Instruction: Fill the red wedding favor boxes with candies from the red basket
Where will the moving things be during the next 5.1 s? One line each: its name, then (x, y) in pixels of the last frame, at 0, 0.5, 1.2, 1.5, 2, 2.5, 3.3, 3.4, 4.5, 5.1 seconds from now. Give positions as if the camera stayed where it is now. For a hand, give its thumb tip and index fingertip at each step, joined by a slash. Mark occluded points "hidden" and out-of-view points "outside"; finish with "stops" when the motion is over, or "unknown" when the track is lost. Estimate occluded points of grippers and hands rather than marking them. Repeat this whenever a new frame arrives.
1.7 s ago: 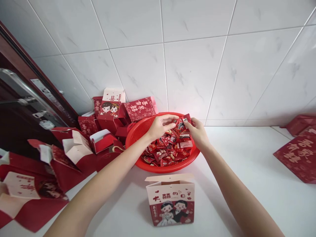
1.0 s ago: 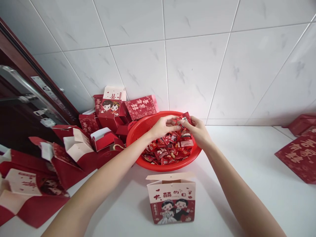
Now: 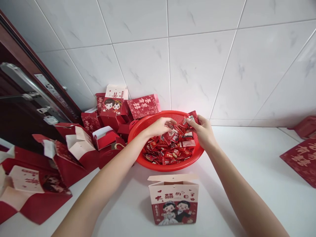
favor box with cartoon bride in white gown and groom: (174, 201) (174, 201) (174, 201) (174, 201) (174, 201) (174, 201) (176, 206) (177, 205) (183, 211) (186, 216)
bunch of red candy packets with a long dark red sachet: (190, 119) (188, 120) (186, 121) (186, 122) (181, 122) (208, 120) (217, 189) (216, 188) (199, 188) (190, 198)
left hand: (171, 132)/(176, 127) (175, 124)/(175, 116) (177, 126)/(178, 121) (161, 146)/(163, 140) (165, 132)/(165, 131) (162, 161)/(165, 159) (172, 186)/(182, 183) (173, 186)/(180, 183) (164, 215)/(186, 182) (162, 194)/(185, 185)
right hand: (185, 118)/(188, 121) (182, 120)/(184, 120) (180, 123)/(184, 123) (181, 122)/(183, 123) (179, 121)/(178, 119) (207, 120)/(210, 118) (214, 216)/(231, 192) (213, 212)/(231, 191) (193, 196)/(213, 188) (194, 195)/(195, 205)

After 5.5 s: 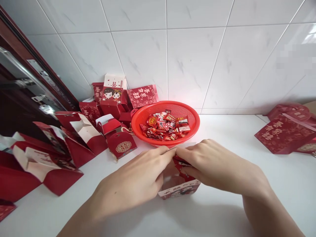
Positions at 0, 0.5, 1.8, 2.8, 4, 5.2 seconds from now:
favor box with cartoon bride in white gown and groom: (179, 181) (185, 176) (181, 175) (184, 177) (183, 173) (190, 177)
bunch of red candy packets with a long dark red sachet: (184, 167) (189, 172) (184, 164) (179, 178) hidden hidden
left hand: (159, 171)/(184, 154) (166, 171)/(192, 149) (177, 172)/(190, 158) (180, 179)/(195, 151) (180, 158)/(189, 144) (182, 153)/(187, 147)
right hand: (186, 161)/(188, 170) (195, 165)/(192, 175) (190, 163)/(186, 172) (195, 175)/(187, 186) (191, 159)/(194, 159) (202, 156)/(202, 145)

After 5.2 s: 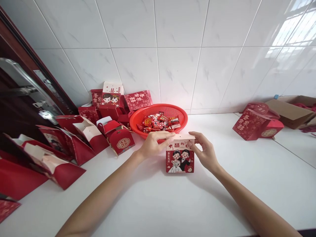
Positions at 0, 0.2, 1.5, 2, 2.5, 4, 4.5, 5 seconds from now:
favor box with cartoon bride in white gown and groom: (180, 155) (180, 155) (181, 157) (240, 125) stops
favor box with pink top and two cartoon faces: (55, 165) (55, 165) (55, 165) (55, 165) (55, 165) (53, 170) (129, 161) (165, 159)
left hand: (173, 140)/(177, 136) (173, 140)/(176, 135) (176, 141)/(176, 142) (184, 162)/(184, 163) (187, 170)/(186, 171) (34, 155)/(31, 157) (111, 139)/(113, 138) (162, 157)/(168, 152)
right hand: (189, 141)/(188, 134) (189, 141)/(188, 135) (192, 140)/(193, 146) (250, 119)/(252, 124) (245, 120)/(252, 120) (170, 227)/(176, 229) (175, 170)/(171, 168) (169, 153)/(170, 144)

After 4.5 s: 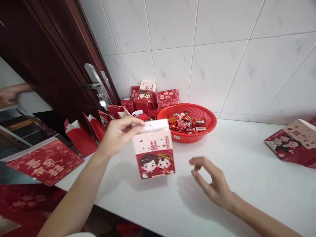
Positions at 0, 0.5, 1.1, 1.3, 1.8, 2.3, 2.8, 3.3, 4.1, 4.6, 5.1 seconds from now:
favor box with pink top and two cartoon faces: (155, 150) (186, 157) (190, 165) (190, 165) (190, 155) (187, 157) stops
left hand: (144, 128)/(145, 127) (185, 155)/(193, 151) (179, 157)/(191, 153) (171, 155)/(191, 149) (175, 142)/(183, 137) (180, 136)/(185, 135) (176, 114)/(177, 115) (188, 120)/(183, 118) (190, 115)/(188, 117) (190, 117)/(186, 119) (179, 130)/(180, 129)
right hand: (197, 171)/(192, 168) (193, 153)/(194, 144) (206, 169)/(196, 159) (212, 167)/(204, 163) (205, 148)/(203, 145) (212, 128)/(208, 138) (199, 144)/(204, 154) (197, 148)/(203, 156) (198, 149)/(203, 157) (198, 149)/(201, 158) (198, 149)/(200, 158)

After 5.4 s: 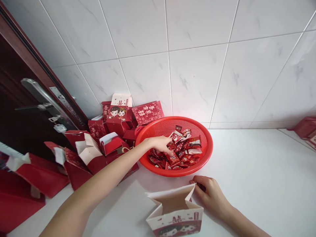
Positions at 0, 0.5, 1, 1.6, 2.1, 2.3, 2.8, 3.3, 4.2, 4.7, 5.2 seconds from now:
bunch of red and white patterned candy packets: hidden (182, 135) (179, 133) (181, 126) (184, 129) (185, 129) (191, 129) (188, 130) (187, 134) (189, 133) (191, 131)
left hand: (173, 156)/(170, 148) (177, 143)/(175, 144) (174, 131)/(172, 135) (178, 124)/(178, 128) (187, 130)/(185, 133) (186, 129)/(185, 131) (183, 147)/(180, 149) (174, 128)/(179, 128) (173, 145)/(175, 140) (172, 141)/(176, 137) (182, 145)/(183, 148)
right hand: (191, 182)/(197, 196) (192, 182)/(198, 196) (197, 176)/(202, 191) (183, 126)/(186, 126) (182, 129)/(188, 131) (183, 127)/(188, 130) (192, 125)/(194, 128) (188, 127)/(190, 130) (185, 136)/(190, 138) (185, 130)/(187, 130) (185, 127)/(187, 128)

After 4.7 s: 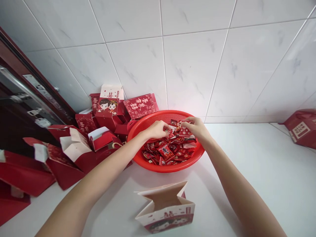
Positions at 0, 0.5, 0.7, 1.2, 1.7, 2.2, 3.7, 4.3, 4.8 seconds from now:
bunch of red and white patterned candy packets: (184, 128) (185, 126) (185, 124) (183, 123) (182, 124) (184, 121) (185, 119) (190, 117) (187, 119)
white and red candy packet: (189, 145) (189, 145) (189, 145) (189, 145) (189, 145) (189, 145) (189, 145) (177, 122) (176, 136)
left hand: (166, 135)/(171, 132) (177, 140)/(177, 142) (176, 128)/(174, 133) (180, 124)/(178, 128) (181, 126)/(178, 130) (178, 119)/(179, 127) unknown
right hand: (180, 124)/(182, 125) (179, 121)/(181, 123) (181, 118)/(183, 121) (178, 120)/(182, 123) (176, 122)/(181, 126) (178, 121)/(180, 123) (182, 119)/(184, 121) (185, 116)/(188, 118) (182, 119)/(184, 120)

